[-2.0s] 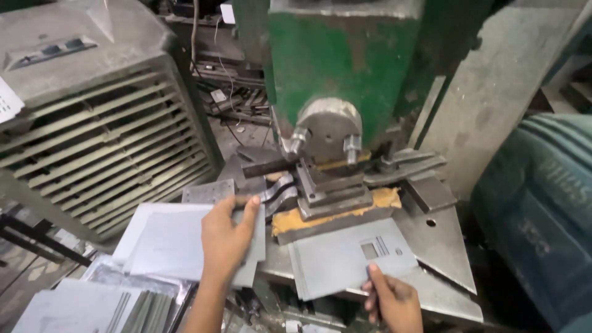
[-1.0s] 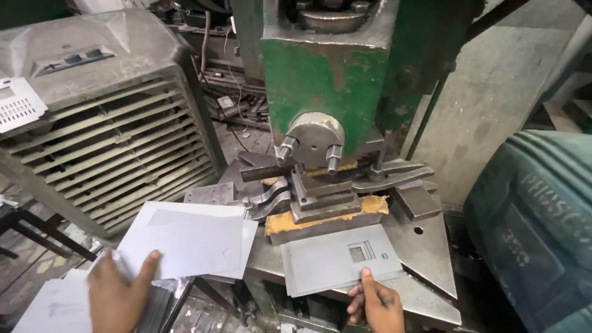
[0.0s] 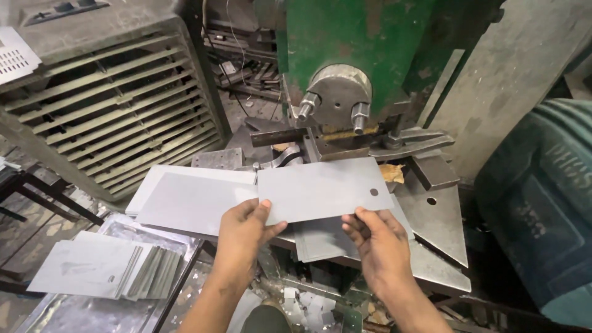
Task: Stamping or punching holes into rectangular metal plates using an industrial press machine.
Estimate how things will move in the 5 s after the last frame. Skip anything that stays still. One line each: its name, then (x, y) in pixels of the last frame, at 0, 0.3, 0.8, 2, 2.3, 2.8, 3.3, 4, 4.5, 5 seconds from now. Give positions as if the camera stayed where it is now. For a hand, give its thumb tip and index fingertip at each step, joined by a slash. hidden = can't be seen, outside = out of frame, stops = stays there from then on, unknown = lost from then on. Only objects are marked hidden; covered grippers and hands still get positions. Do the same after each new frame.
gray rectangular metal plate: (322, 191) (322, 176) (312, 156) (319, 154) (320, 151) (324, 166) (358, 215) (361, 226) stops
gray rectangular metal plate: (199, 203) (199, 203) (199, 203) (199, 203) (199, 203) (199, 203) (206, 206) (308, 206) (324, 161) (314, 162)
left hand: (264, 200)/(266, 203) (271, 193)/(267, 194) (274, 185)/(240, 163) (277, 182)/(237, 162) (281, 181)/(261, 162) (257, 168)/(262, 176) (238, 168)/(232, 156) (304, 195)/(263, 171) (293, 195)/(252, 164) (289, 196)/(251, 156)
right hand: (362, 209)/(361, 213) (358, 185)/(362, 188) (348, 171)/(348, 181) (352, 170)/(354, 181) (356, 165)/(352, 167) (344, 181)/(342, 186) (365, 237)/(364, 243) (347, 223)/(342, 223) (356, 177)/(357, 181) (349, 172)/(350, 174)

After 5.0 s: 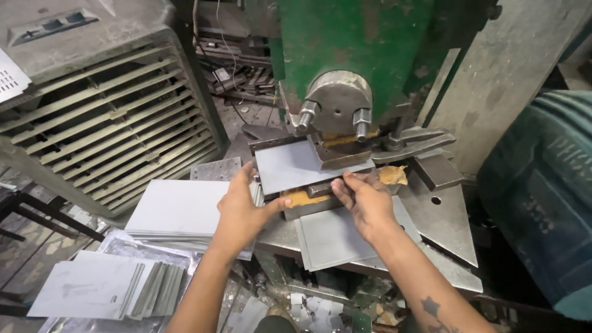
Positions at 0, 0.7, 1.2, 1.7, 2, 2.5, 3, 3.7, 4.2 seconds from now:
gray rectangular metal plate: (313, 166) (318, 166) (319, 166) (320, 166) (322, 164) (328, 175) (364, 225) (359, 238) (359, 238)
gray rectangular metal plate: (190, 208) (190, 208) (190, 208) (190, 208) (190, 208) (190, 208) (190, 208) (230, 215) (323, 194)
left hand: (289, 202)/(249, 163) (288, 193)/(245, 167) (288, 192)/(244, 165) (289, 191)/(242, 163) (292, 190)/(255, 164) (269, 172)/(271, 187) (258, 168)/(261, 172) (251, 195)/(215, 176) (295, 208)/(247, 187)
right hand: (349, 174)/(350, 176) (352, 176)/(354, 185) (351, 176)/(353, 185) (352, 176)/(355, 186) (353, 175)/(357, 185) (360, 177)/(357, 184) (377, 244)/(377, 243) (315, 258)/(309, 261) (352, 197)/(350, 200)

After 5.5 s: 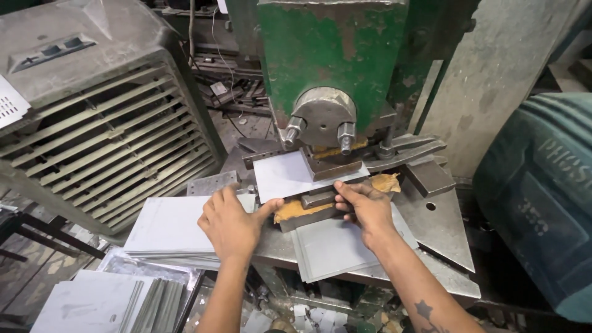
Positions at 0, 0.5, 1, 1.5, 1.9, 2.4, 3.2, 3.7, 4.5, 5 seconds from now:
gray rectangular metal plate: (309, 174) (309, 173) (310, 174) (332, 203) (351, 237) (356, 247) stops
gray rectangular metal plate: (187, 225) (187, 225) (187, 225) (187, 225) (189, 219) (249, 230) (305, 176) (308, 174) (312, 175) (312, 169)
left hand: (283, 203)/(232, 188) (284, 204)/(233, 190) (286, 202)/(238, 183) (270, 192)/(252, 187) (211, 171)/(207, 175) (282, 217)/(247, 194) (281, 210)/(248, 179) (282, 201)/(240, 178) (284, 199)/(240, 178) (275, 187)/(249, 164)
right hand: (338, 184)/(342, 189) (338, 185)/(342, 191) (339, 183)/(343, 191) (363, 213)/(362, 217) (376, 250)/(373, 259) (309, 264)/(303, 258) (346, 181)/(346, 188) (351, 180)/(353, 187) (352, 180)/(355, 189) (346, 177)/(345, 185)

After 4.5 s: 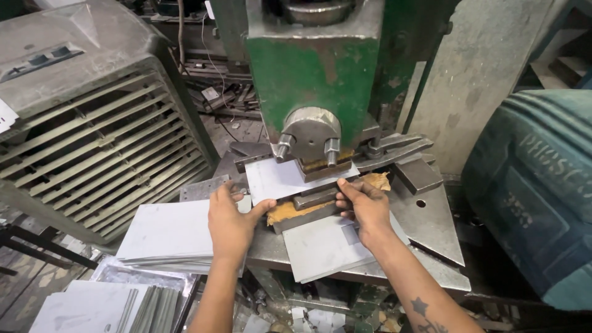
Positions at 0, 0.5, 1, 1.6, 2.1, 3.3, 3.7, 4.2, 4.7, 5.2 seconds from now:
gray rectangular metal plate: (301, 179) (300, 173) (321, 214) (342, 240) (343, 246) stops
gray rectangular metal plate: (181, 230) (181, 230) (181, 228) (178, 228) (220, 231) (293, 181) (298, 183) (301, 178) stops
left hand: (275, 203)/(231, 183) (265, 191)/(239, 169) (233, 185)/(244, 187) (239, 190)/(247, 187) (249, 196)/(223, 185) (267, 207)/(235, 194) (269, 209)/(233, 192) (272, 207)/(230, 188) stops
right hand: (342, 182)/(345, 190) (336, 179)/(335, 187) (357, 219)/(358, 226) (369, 249)/(368, 261) (304, 275)/(298, 267) (334, 185)/(335, 190) (335, 187)/(333, 191) (337, 185)/(340, 194) (341, 183)/(337, 192) (343, 184)/(339, 193)

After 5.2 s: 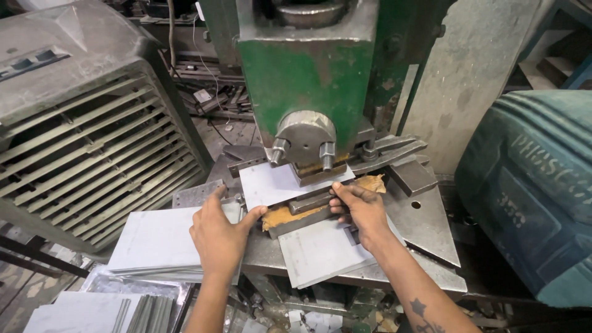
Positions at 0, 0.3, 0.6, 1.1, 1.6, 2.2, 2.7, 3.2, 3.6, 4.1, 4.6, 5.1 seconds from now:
gray rectangular metal plate: (295, 183) (293, 183) (298, 188) (344, 244) (342, 253) (342, 253) (342, 253) (342, 253) (342, 253) (342, 253) (342, 253) hidden
gray rectangular metal plate: (172, 239) (172, 239) (172, 239) (180, 235) (257, 243) (296, 209) (294, 186) (295, 184) (293, 185) (295, 184) (304, 194) (340, 244)
left hand: (267, 210)/(221, 190) (263, 207)/(219, 180) (277, 221)/(232, 187) (180, 200)/(155, 197) (289, 229)/(251, 212) (276, 227)/(215, 199) (266, 216)/(227, 192) (267, 212)/(218, 192) (267, 212)/(216, 193) (267, 210)/(217, 192) (236, 198)/(242, 208) (191, 191)/(195, 192)
right hand: (337, 185)/(333, 194) (334, 183)/(330, 194) (329, 184)/(329, 190) (368, 250)/(367, 258) (315, 259)/(308, 255) (353, 208)/(350, 209) (332, 188)/(332, 193) (333, 187)/(336, 194) (332, 186)/(335, 194) (334, 186)/(337, 194) (349, 192)/(348, 191) (385, 249)/(382, 258)

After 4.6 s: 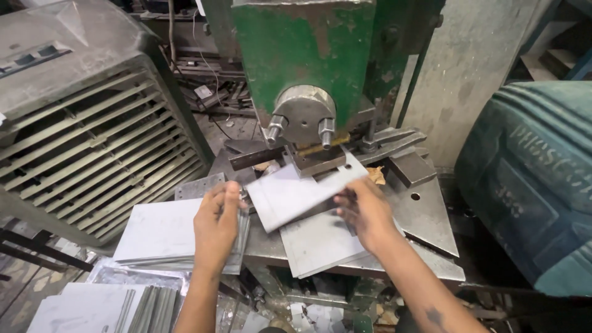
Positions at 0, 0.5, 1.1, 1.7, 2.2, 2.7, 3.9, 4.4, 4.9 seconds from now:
gray rectangular metal plate: (305, 187) (341, 237) (339, 239) (339, 239) (339, 239) (339, 239) (339, 239) hidden hidden
gray rectangular metal plate: (176, 230) (179, 230) (274, 238) (284, 186) (290, 176) (294, 175) (295, 174) (343, 229) (351, 232)
gray rectangular metal plate: hidden hidden (175, 232) (175, 232) (175, 232) (175, 232) (175, 232) (175, 232) (187, 232)
left hand: (237, 191)/(243, 201) (193, 185)/(197, 186) (263, 202)/(251, 195) (269, 217)/(223, 197) (265, 204)/(223, 178) (271, 203)/(221, 182) (267, 205)/(244, 188) (232, 189)/(238, 194) (201, 193)/(186, 186)
right hand: (350, 186)/(349, 185) (386, 242)/(383, 252) (311, 250)/(308, 253) (325, 186)/(324, 191) (330, 180)/(331, 186) (335, 179)/(337, 189) (341, 178)/(338, 181) (385, 242)/(389, 247) (347, 256)/(345, 266)

